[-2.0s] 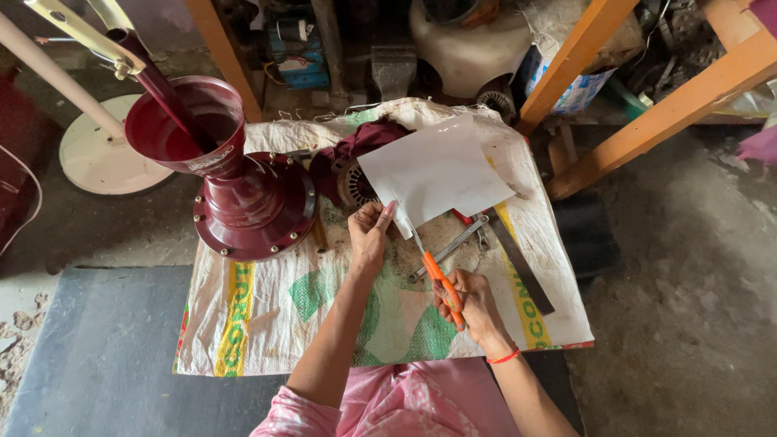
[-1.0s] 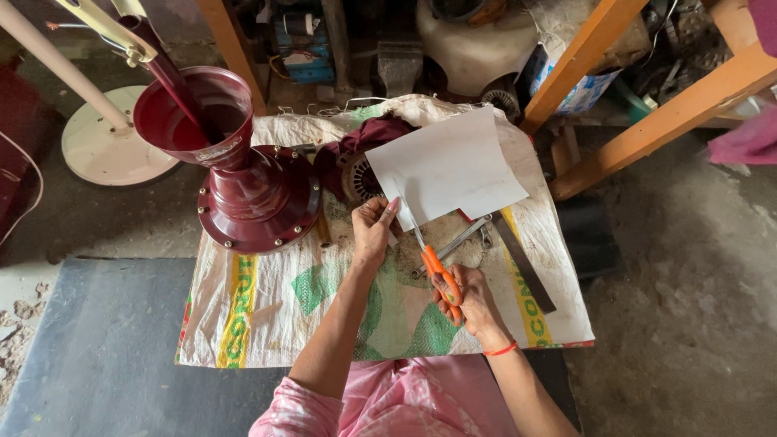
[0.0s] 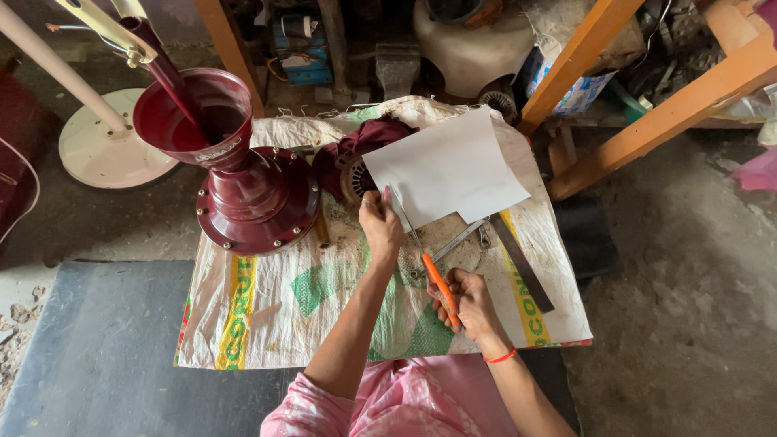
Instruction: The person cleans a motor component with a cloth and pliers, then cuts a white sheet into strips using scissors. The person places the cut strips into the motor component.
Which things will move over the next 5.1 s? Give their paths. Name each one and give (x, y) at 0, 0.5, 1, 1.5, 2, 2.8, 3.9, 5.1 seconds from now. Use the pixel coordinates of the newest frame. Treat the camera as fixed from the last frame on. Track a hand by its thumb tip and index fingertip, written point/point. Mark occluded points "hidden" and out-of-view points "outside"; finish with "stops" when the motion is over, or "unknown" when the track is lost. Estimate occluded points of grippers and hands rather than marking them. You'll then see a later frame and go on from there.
orange-handled scissors: (427, 261) (426, 255) (424, 254) (423, 258) (423, 252) (418, 255) (421, 246) (423, 238)
white sheet: (447, 169) (450, 171) (453, 172) (450, 174) (469, 179) (458, 183) (469, 195) (461, 199)
left hand: (382, 196)/(387, 199) (387, 197)/(389, 204) (391, 193)/(392, 203) (379, 175)/(383, 195) (385, 184)/(388, 201) (376, 176)/(385, 194) (385, 187)/(387, 196) (390, 197)/(393, 202)
right hand: (430, 287)/(443, 292) (429, 280)/(439, 287) (425, 280)/(437, 287) (421, 289)/(430, 289) (425, 280)/(433, 287) (420, 286)/(424, 285) (421, 274)/(426, 277) (422, 266)/(429, 265)

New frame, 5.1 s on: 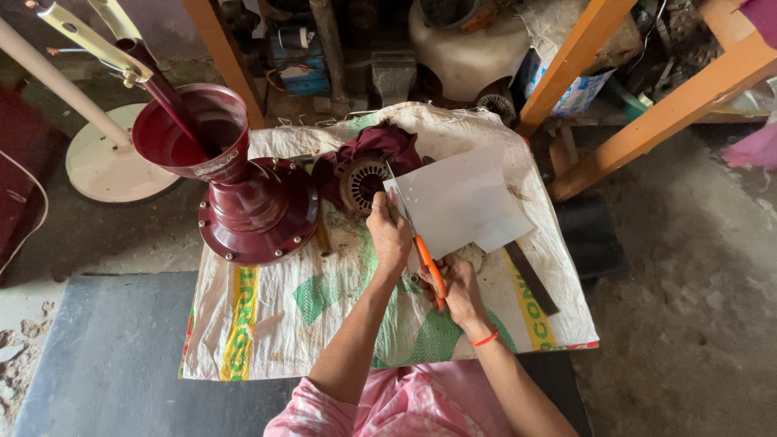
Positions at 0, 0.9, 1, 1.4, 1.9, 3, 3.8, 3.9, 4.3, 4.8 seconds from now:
orange-handled scissors: (420, 243) (417, 242) (417, 242) (417, 242) (418, 241) (427, 261) stops
white sheet: (458, 202) (465, 204) (463, 204) (466, 208) (471, 213) (468, 215) (451, 207) stops
narrow white strip: hidden hidden hidden hidden (401, 233) (381, 223) (391, 215) (386, 213) (389, 222) (389, 222)
left hand: (388, 202)/(391, 207) (389, 211)/(392, 213) (388, 210)/(389, 216) (387, 210)/(391, 218) (392, 214)/(394, 221) (371, 194)/(372, 203) (386, 197)/(390, 208) (380, 194)/(385, 205) (377, 193)/(381, 206) (381, 199)/(372, 199)
right hand: (422, 270)/(429, 269) (416, 267)/(422, 268) (417, 269)/(421, 270) (417, 264)/(419, 266) (417, 261)/(420, 259) (443, 262)/(460, 236) (444, 249)/(436, 240) (437, 250)/(429, 241) (422, 254)/(417, 247) (405, 238)/(421, 237)

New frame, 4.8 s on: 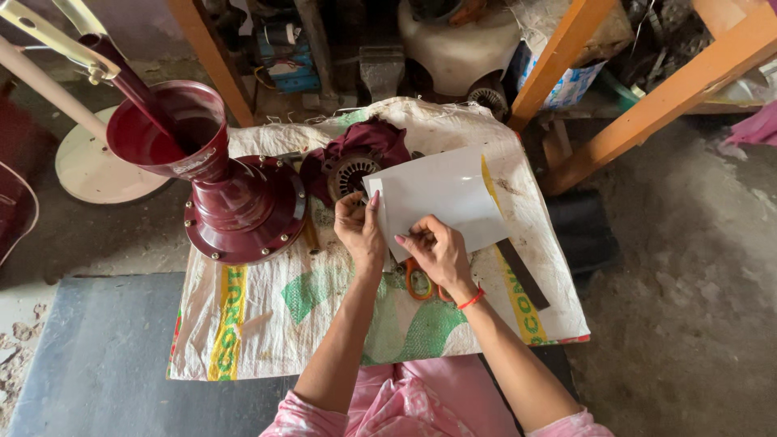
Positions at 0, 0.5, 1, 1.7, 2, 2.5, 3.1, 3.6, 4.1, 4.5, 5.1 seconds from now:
white sheet: (437, 202) (441, 200) (434, 183) (434, 191) (434, 191) (433, 190) (434, 190) (436, 191) (447, 194) stops
left hand: (373, 196)/(364, 196) (381, 197)/(383, 199) (377, 193)/(378, 204) (380, 201)/(381, 196) (378, 200)/(381, 197) (377, 202)/(379, 196) (380, 200)/(381, 197) (379, 201)/(381, 198) (391, 211)/(389, 205) stops
right hand: (397, 236)/(413, 234) (388, 222)/(399, 222) (379, 237)/(399, 201) (380, 263)/(390, 196) (380, 267)/(385, 204) (385, 238)/(384, 227) (376, 253)/(393, 226) (382, 246)/(392, 225) (393, 241)/(397, 223) stops

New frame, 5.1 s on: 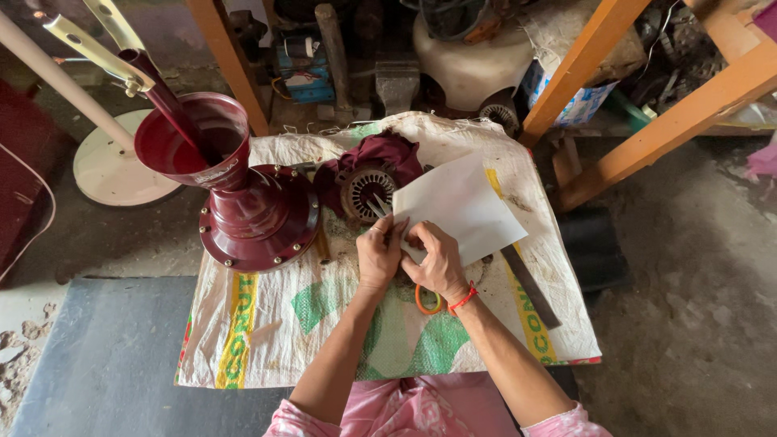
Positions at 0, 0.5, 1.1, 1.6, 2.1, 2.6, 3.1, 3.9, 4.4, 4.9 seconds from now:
white sheet: (458, 209) (439, 200) stops
narrow white strip: (401, 228) (385, 218) stops
left hand: (400, 225)/(395, 214) (387, 215)/(382, 207) (386, 215)/(384, 211) (382, 212)/(380, 215) (379, 208)/(380, 218) (380, 210)/(378, 213) (383, 213)/(378, 213) (386, 221)/(376, 210) (388, 223)/(377, 209) (387, 220)/(366, 212)
right hand: (404, 252)/(411, 238) (400, 250)/(405, 231) (399, 241)/(408, 231) (400, 255)/(398, 234) stops

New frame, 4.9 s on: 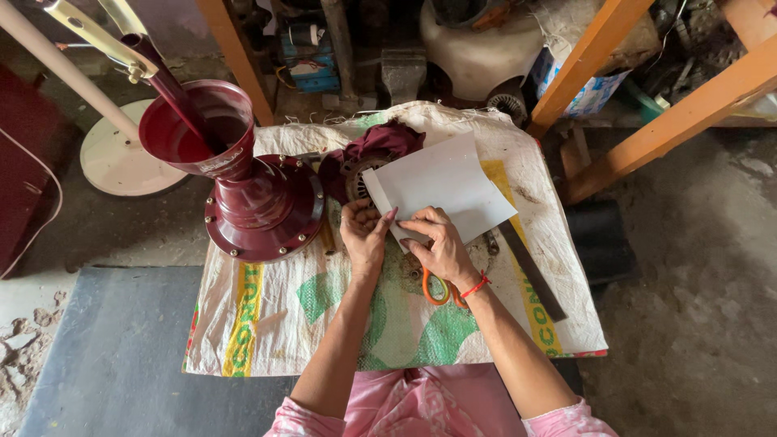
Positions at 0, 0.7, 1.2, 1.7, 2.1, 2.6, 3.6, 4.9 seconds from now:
orange-handled scissors: (430, 276) (430, 276) (430, 276) (430, 276) (430, 276) (427, 259) (479, 295) (430, 276)
white sheet: (439, 191) (441, 192) (441, 192) (441, 193) (443, 190) (439, 192) (439, 174) (443, 180)
left hand: (391, 212)/(370, 204) (390, 212)/(381, 203) (387, 208)/(386, 210) (387, 208)/(385, 209) (388, 208)/(386, 214) (386, 206)/(383, 215) (384, 203)/(383, 211) (383, 203)/(382, 209)
right hand: (404, 244)/(401, 222) (404, 243)/(400, 222) (404, 242)/(401, 222) (403, 243)/(399, 223) (405, 242)/(401, 223) (436, 294)/(447, 277) (502, 332)/(498, 312) (449, 292)/(441, 298)

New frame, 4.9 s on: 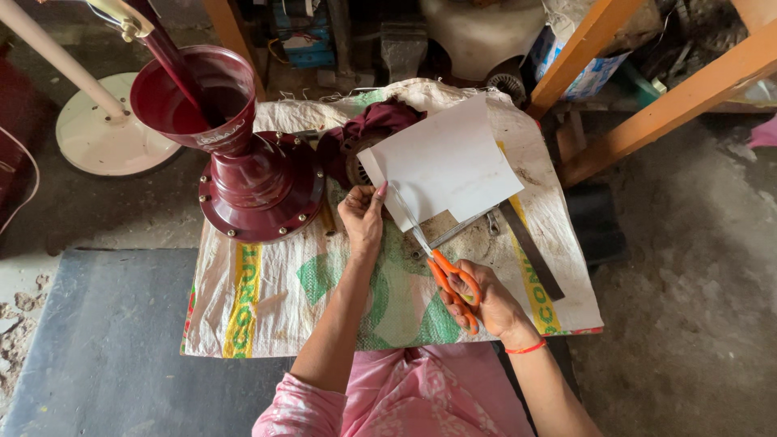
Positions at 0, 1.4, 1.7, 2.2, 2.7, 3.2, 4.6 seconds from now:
right hand: (451, 274)/(443, 280) (449, 281)/(441, 284) (447, 286)/(447, 288) (445, 287)/(448, 290) (443, 283)/(449, 289) (440, 279)/(448, 281) (436, 277)/(443, 276)

